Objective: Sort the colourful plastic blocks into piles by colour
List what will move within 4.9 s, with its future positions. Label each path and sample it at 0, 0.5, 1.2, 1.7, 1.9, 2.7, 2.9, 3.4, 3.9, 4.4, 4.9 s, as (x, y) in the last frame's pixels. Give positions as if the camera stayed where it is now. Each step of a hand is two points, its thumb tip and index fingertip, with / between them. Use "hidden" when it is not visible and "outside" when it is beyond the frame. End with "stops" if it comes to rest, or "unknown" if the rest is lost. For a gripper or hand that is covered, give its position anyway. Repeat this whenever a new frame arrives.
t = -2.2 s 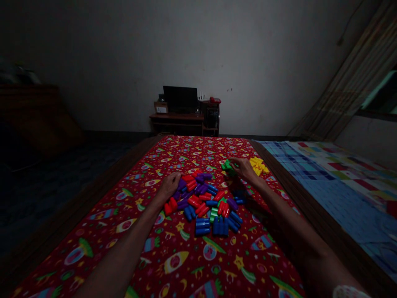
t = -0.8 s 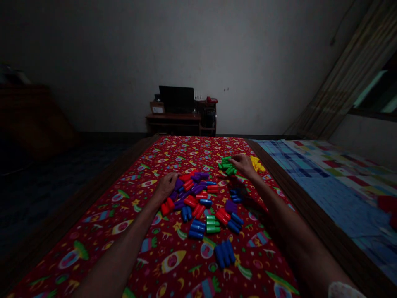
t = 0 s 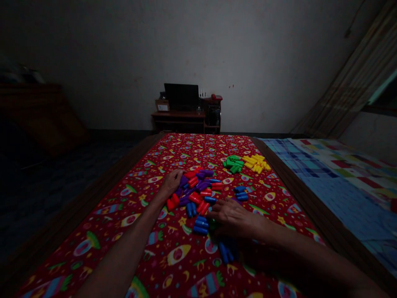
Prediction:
green block: (213, 223) (221, 174) (237, 162) hidden hidden hidden hidden hidden hidden hidden hidden
blue block: (239, 220) (239, 220) (239, 220) (239, 220) (222, 204) hidden hidden hidden hidden hidden hidden
red block: (226, 207) (226, 207) (226, 207) (226, 207) (214, 204) hidden hidden hidden hidden hidden hidden
heap of mixed plastic blocks: (196, 193) (196, 193) (196, 193) (196, 193) (199, 194) (197, 190) (196, 193) (193, 200) (205, 206) stops
left hand: (182, 171)/(186, 175) (183, 171)/(187, 176) (183, 171)/(187, 175) (182, 170)/(186, 171) (184, 169)/(188, 161) (203, 195)/(208, 184) (178, 171)/(183, 165) (195, 169)/(201, 171) (184, 177)/(187, 175) (192, 187)/(193, 183) (202, 183)/(201, 176)
right hand: (216, 233)/(209, 220) (224, 174)/(217, 168) (238, 162)/(234, 158) (241, 233)/(234, 197) (221, 217)/(217, 189) (222, 180)/(218, 175) (212, 170)/(207, 171) (210, 169)/(203, 175) (206, 198)/(198, 191) (227, 185)/(220, 182) (262, 175)/(260, 173)

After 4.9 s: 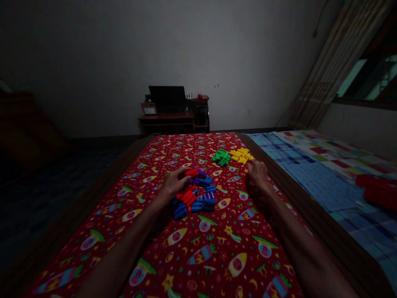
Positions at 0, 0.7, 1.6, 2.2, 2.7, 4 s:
red block: hidden (189, 200) (191, 196) (209, 179) (255, 170) hidden
left hand: (192, 176)/(191, 171) (193, 186)/(191, 191) (192, 199)/(193, 193) (205, 193)/(206, 175) (180, 197)/(183, 195) (189, 205)/(192, 198)
right hand: (245, 165)/(244, 163) (252, 167)/(252, 167) (255, 168)/(255, 165) (214, 178)/(209, 174) (263, 169)/(258, 167) (252, 160)/(252, 163)

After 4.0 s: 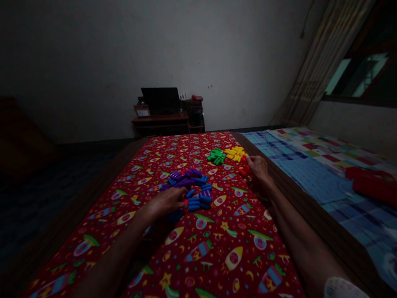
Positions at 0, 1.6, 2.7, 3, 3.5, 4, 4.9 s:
red block: hidden (159, 207) (185, 179) (191, 174) (207, 166) (252, 169) hidden
left hand: (185, 204)/(188, 197) (182, 168)/(183, 166) (193, 171)/(197, 166) (194, 177)/(194, 169) (211, 169)/(209, 163) (193, 159)/(196, 159) (168, 178)/(175, 175)
right hand: (246, 158)/(246, 161) (229, 162)/(225, 162) (241, 166)/(236, 159) (242, 164)/(238, 160) (206, 175)/(201, 170) (251, 170)/(254, 162) unknown

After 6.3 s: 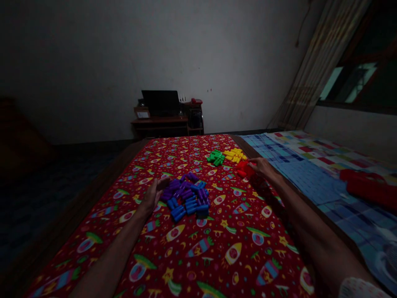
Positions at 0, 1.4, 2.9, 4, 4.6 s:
heap of mixed plastic blocks: (186, 196) (197, 208) stops
purple block: (192, 177) (190, 180) hidden (219, 175) (219, 175)
purple block: hidden hidden (181, 187) (184, 184) (222, 169)
left hand: (157, 177)/(170, 180) (172, 183)/(175, 180) (180, 190)/(182, 186) (181, 188)/(181, 187) (179, 201)/(181, 195)
right hand: (249, 163)/(246, 162) (197, 178)/(190, 174) (212, 170)/(211, 172) (218, 165)/(219, 169) (222, 167)/(223, 168)

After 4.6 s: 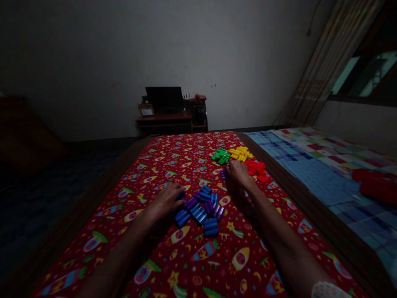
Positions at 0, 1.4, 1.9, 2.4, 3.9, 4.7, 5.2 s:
purple block: hidden (192, 203) (192, 203) (192, 203) hidden (196, 185) (229, 172)
left hand: (184, 201)/(185, 194) (183, 198)/(188, 196) (189, 187)/(190, 182) (195, 188)/(195, 186) (197, 198)/(200, 193) (194, 188)/(193, 181) (175, 201)/(177, 194)
right hand: (228, 166)/(229, 166) (259, 170)/(262, 166) (256, 167)/(255, 172) (213, 188)/(210, 177) (220, 174)/(220, 172) (198, 191)/(194, 183) (233, 175)/(231, 175)

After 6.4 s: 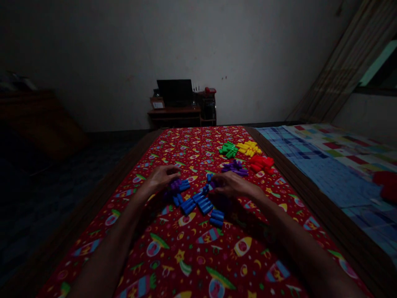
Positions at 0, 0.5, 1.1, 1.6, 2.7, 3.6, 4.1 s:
purple block: (175, 185) (178, 186) (210, 178) (228, 171) hidden hidden hidden
purple block: hidden hidden hidden hidden (199, 177) (226, 174) (230, 176)
purple block: hidden hidden hidden hidden hidden (180, 176) (217, 182)
left hand: (184, 175)/(181, 174) (187, 176)/(184, 174) (202, 176)/(205, 172) (182, 177)/(182, 174) (199, 175)/(197, 172) (181, 179)/(179, 180) (195, 176)/(196, 176)
right hand: (217, 192)/(212, 184) (240, 164)/(239, 160) (217, 177)/(213, 179) (226, 190)/(223, 186) (207, 180)/(203, 179) (225, 164)/(223, 167) (229, 164)/(228, 170)

